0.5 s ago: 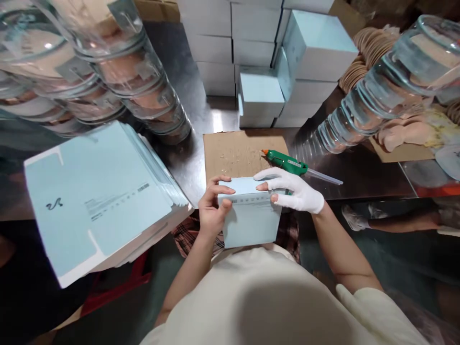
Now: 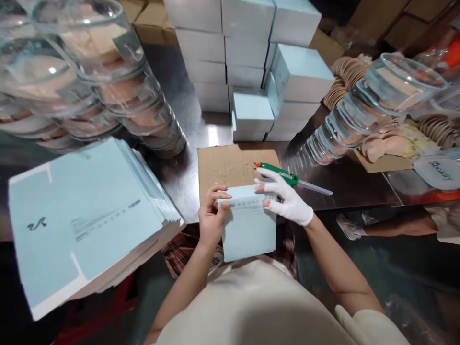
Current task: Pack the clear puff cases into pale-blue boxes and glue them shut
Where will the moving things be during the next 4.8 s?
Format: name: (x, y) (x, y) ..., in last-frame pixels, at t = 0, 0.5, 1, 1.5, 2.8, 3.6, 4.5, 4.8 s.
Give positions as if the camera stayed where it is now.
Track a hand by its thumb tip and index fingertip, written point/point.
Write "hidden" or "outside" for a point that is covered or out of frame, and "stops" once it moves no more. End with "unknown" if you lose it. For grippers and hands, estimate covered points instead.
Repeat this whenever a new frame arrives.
green hot glue gun: (279, 173) (279, 173) (279, 173) (284, 183) (282, 179) stops
pale-blue cardboard box: (248, 222) (263, 119) (253, 99) (258, 97) stops
pale-blue cardboard box: hidden hidden hidden (86, 220) hidden (234, 257) (254, 226) (251, 232)
left hand: (223, 204)/(224, 202) (229, 191)/(211, 172) (229, 200)/(220, 187) (232, 209)/(221, 196) unknown
right hand: (271, 206)/(262, 189) (267, 148)/(270, 129) (258, 117)/(260, 97) (289, 200)/(300, 194) (297, 213)/(300, 203) (268, 250)/(264, 243) (284, 246)/(268, 209) (274, 223)/(274, 208)

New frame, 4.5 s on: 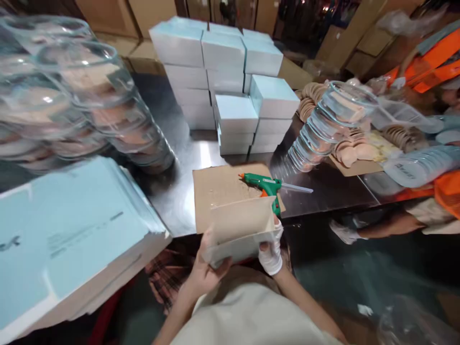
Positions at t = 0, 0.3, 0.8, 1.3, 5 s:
green hot glue gun: (263, 184) (263, 184) (263, 184) (288, 188) (258, 177)
pale-blue cardboard box: (239, 233) (236, 238) (231, 243) (239, 235) hidden
left hand: (226, 256)/(213, 230) (215, 253)/(205, 233) (221, 247)/(215, 238) (227, 225)/(221, 217) unknown
right hand: (261, 244)/(250, 213) (254, 225)/(255, 211) (268, 202)/(273, 199) (268, 210)/(267, 203) unknown

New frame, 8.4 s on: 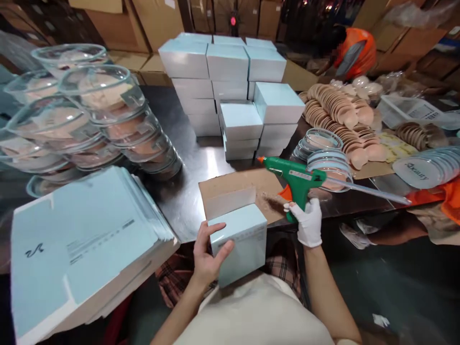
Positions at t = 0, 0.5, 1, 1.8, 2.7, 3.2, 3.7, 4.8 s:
green hot glue gun: (296, 176) (263, 233) (286, 204) (267, 191) stops
pale-blue cardboard box: (239, 241) (244, 250) (238, 244) (233, 246) (235, 209) (236, 104) stops
pale-blue cardboard box: hidden hidden hidden hidden (75, 242) (158, 224) (207, 213) (244, 236)
left hand: (229, 239)/(224, 228) (243, 234)/(237, 224) (233, 238)/(228, 228) (223, 238)/(207, 222) (187, 194)/(193, 186) unknown
right hand: (288, 201)/(293, 198) (257, 247)/(260, 244) (276, 215)/(276, 218) (264, 246)/(244, 221) (250, 239)/(246, 242) (242, 124)/(240, 100) (258, 227)/(257, 210) (271, 265)/(275, 217)

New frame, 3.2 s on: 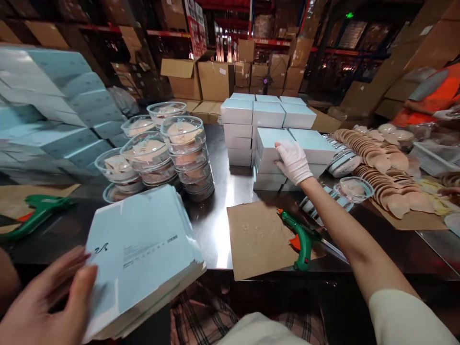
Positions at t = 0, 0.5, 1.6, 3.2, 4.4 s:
green hot glue gun: (300, 233) (300, 233) (300, 233) (301, 292) (297, 229)
pale-blue cardboard box: (197, 244) (237, 241) (270, 275) (273, 284) (275, 291)
right hand: (274, 161)/(275, 142) (293, 267)/(299, 249) (303, 318)/(304, 259) (289, 297)/(298, 307) (287, 249)/(281, 241)

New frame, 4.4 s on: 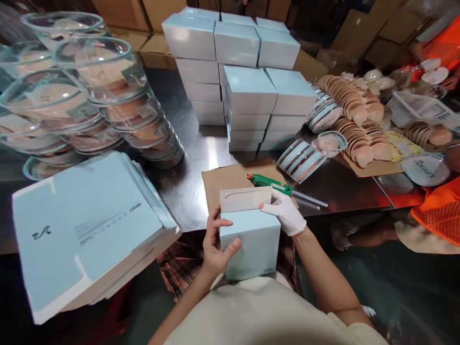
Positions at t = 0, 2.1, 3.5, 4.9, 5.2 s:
green hot glue gun: (267, 182) (267, 182) (267, 182) (307, 190) (269, 232)
pale-blue cardboard box: (250, 240) hidden hidden (246, 231) (246, 234)

